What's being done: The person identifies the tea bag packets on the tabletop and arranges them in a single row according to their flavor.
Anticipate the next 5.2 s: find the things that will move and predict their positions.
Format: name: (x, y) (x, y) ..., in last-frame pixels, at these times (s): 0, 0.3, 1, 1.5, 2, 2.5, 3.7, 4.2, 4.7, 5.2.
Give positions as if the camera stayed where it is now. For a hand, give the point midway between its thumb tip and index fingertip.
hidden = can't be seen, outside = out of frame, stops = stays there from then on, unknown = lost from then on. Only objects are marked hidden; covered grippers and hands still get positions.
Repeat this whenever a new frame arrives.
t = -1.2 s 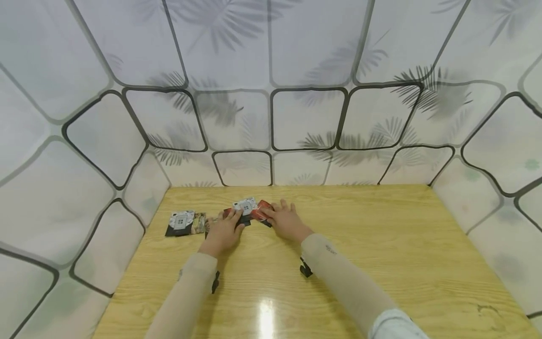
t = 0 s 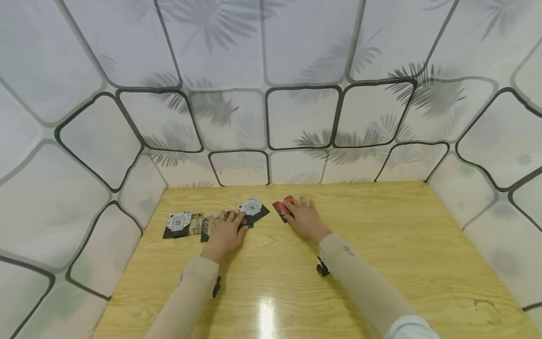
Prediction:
red and black tea bag packet: (286, 209) (295, 208) (317, 205) (328, 205) (344, 204) (365, 204) stops
red and black tea bag packet: (236, 220) (237, 220) (240, 222) (243, 225) (244, 226) hidden (249, 232) (268, 236) (281, 231) (291, 227)
right hand: (283, 209) (293, 207) (314, 205) (327, 204) (342, 202) (362, 203) stops

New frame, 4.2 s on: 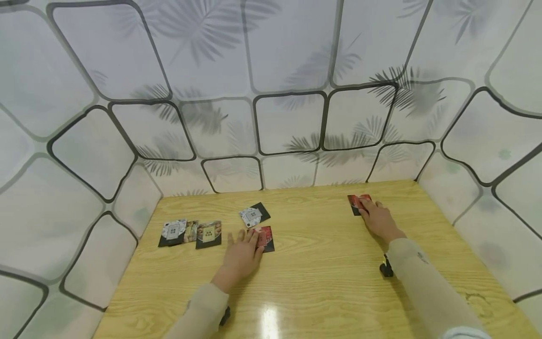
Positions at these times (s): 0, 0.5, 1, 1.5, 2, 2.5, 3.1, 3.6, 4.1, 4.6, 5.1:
red and black tea bag packet: (262, 239) (274, 234) (285, 230) (294, 226) (310, 222) (319, 218) (328, 215) (332, 212) (336, 210) stops
left hand: (260, 239) (274, 233) unknown

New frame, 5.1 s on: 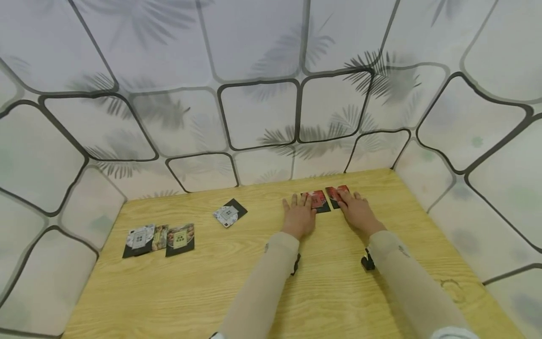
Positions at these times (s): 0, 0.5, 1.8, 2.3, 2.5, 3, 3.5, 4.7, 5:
white and black tea bag packet: (230, 213) (230, 213) (230, 213) (230, 212) (230, 212) (229, 214) (231, 218) (234, 218) (243, 217)

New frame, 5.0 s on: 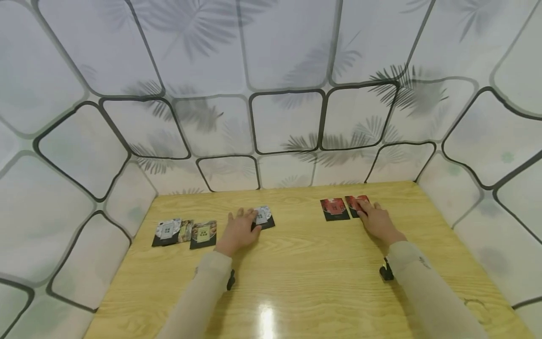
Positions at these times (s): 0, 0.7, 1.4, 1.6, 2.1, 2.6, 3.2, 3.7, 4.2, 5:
white and black tea bag packet: (263, 218) (277, 216) (288, 216) (291, 216) (297, 214) (305, 213) (309, 212) hidden hidden hidden
left hand: (259, 218) (274, 216) (285, 215) (287, 214) (294, 213) (302, 212) (306, 211) unknown

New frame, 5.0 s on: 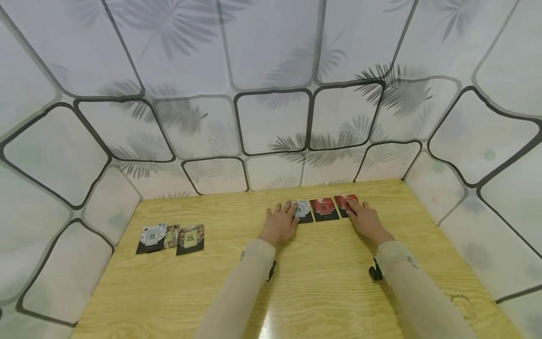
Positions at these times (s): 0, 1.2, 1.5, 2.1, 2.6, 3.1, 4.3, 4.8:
white and black tea bag packet: (152, 238) (152, 238) (152, 238) (151, 239) (145, 247) (147, 255) (182, 273) (197, 267)

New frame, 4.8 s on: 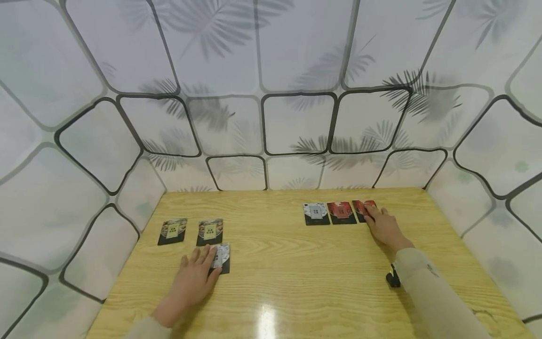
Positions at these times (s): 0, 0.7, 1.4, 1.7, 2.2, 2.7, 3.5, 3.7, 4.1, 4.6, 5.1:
white and black tea bag packet: (217, 259) (234, 250) (248, 241) (253, 237) (260, 232) (268, 227) (280, 220) (282, 219) (286, 217) hidden hidden
left hand: (219, 258) (235, 248) (248, 239) (253, 235) (259, 229) unknown

